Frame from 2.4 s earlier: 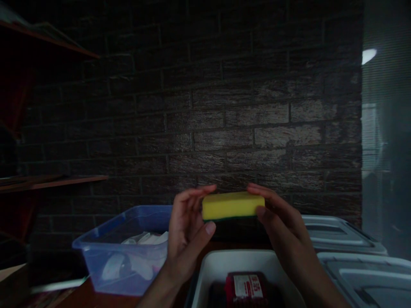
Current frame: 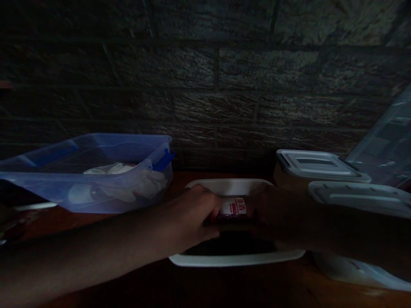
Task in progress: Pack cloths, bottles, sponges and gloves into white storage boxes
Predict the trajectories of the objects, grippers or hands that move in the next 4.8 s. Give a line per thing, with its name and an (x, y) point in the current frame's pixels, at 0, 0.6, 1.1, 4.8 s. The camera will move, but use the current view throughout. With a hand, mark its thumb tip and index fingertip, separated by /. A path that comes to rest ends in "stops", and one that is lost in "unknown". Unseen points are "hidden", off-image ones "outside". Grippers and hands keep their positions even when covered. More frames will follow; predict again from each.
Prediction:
left hand: (217, 232)/(216, 223) (191, 209)/(196, 189) (188, 214)/(188, 188) unknown
right hand: (256, 229)/(253, 221) (283, 213)/(272, 202) (294, 224)/(277, 207) (394, 176)/(346, 162)

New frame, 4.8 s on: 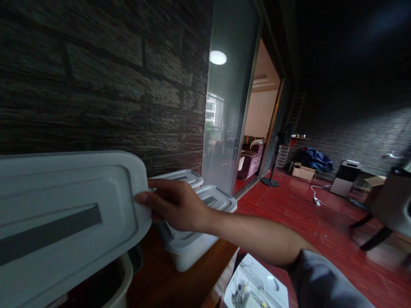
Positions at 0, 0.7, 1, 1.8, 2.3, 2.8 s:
white box lid with grey handle: (61, 224) (57, 247) (10, 273) outside outside outside
right hand: (139, 201)/(131, 196) (130, 208)/(129, 196) (128, 208)/(126, 206) (104, 262)/(125, 271) (109, 261)/(121, 264) (102, 266)/(107, 255)

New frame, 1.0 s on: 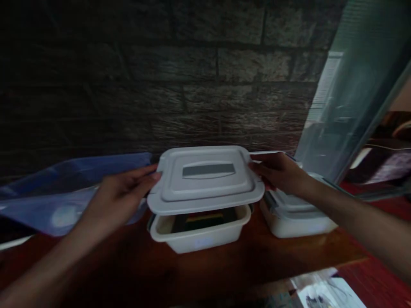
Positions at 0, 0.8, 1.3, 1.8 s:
white box lid with grey handle: (207, 177) (204, 204) stops
right hand: (251, 164)/(244, 163) (234, 193)/(243, 204) (235, 193)/(239, 199) (231, 194)/(231, 190)

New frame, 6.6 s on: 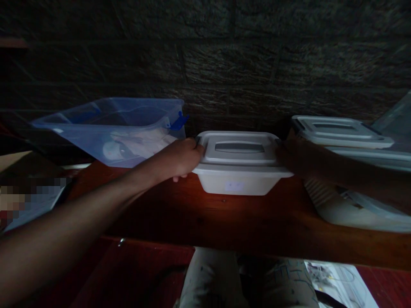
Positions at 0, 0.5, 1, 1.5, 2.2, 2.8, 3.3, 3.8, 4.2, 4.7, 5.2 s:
white storage box: (238, 180) (239, 172) (288, 105) outside (409, 167) (393, 167) (378, 160) stops
white box lid with grey handle: (239, 150) (239, 144) (293, 50) outside outside outside stops
small white storage box: (311, 145) (311, 145) (311, 145) (311, 145) hidden hidden (314, 144) (295, 147) (232, 176) (223, 184) (234, 169)
small white box lid with grey handle: (339, 130) (339, 130) (339, 130) hidden hidden hidden (300, 124) (292, 126) (234, 148) (231, 153) (240, 142)
left hand: (203, 149)/(199, 159) (205, 146)/(201, 157) (236, 44)/(226, 74) outside outside outside/(396, 148) (316, 123)/(301, 129) (285, 125)/(278, 126) (199, 140)/(200, 149) (187, 147)/(192, 151) (197, 134)/(198, 127)
right hand: (277, 155)/(282, 161) (276, 150)/(284, 160) (398, 33)/(409, 57) unknown

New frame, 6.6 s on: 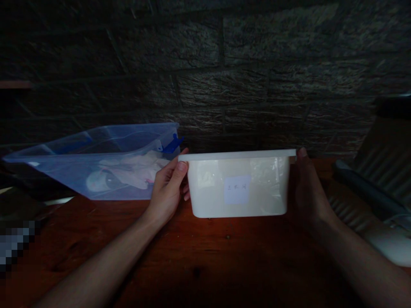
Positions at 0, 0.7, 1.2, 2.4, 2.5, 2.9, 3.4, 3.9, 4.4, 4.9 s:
left hand: (184, 163)/(192, 157) (186, 163)/(191, 151) (186, 164)/(190, 150) (186, 164)/(188, 148) (186, 164)/(188, 148) (186, 163)/(188, 149) (185, 163)/(188, 150) (185, 165)/(188, 150) (183, 165)/(187, 150) (172, 162)/(185, 150)
right hand: (301, 151)/(272, 149) (298, 154)/(275, 148) (297, 153)/(276, 148) (304, 152)/(281, 144) stops

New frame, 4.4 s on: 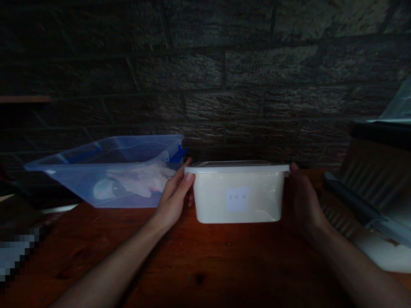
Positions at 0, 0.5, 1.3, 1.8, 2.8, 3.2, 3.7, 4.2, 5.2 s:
small white storage box: (238, 197) (238, 196) (236, 201) (234, 218) (234, 217) (234, 205) stops
small white box lid with grey handle: (238, 167) (238, 166) (236, 167) (235, 182) (232, 181) (232, 178) (231, 175) (231, 108) hidden
left hand: (191, 175)/(193, 161) (181, 172)/(191, 161) (183, 168)/(193, 163) (192, 175)/(195, 171) (188, 178)/(194, 187) (187, 177)/(188, 166) (178, 164)/(185, 173) (112, 103)/(134, 105) unknown
right hand: (295, 166)/(277, 159) (296, 166)/(278, 157) (290, 177)/(278, 158) (282, 175)/(277, 168) (282, 179)/(279, 193) (288, 176)/(276, 175) (286, 167)/(276, 168) outside/(340, 70) unknown

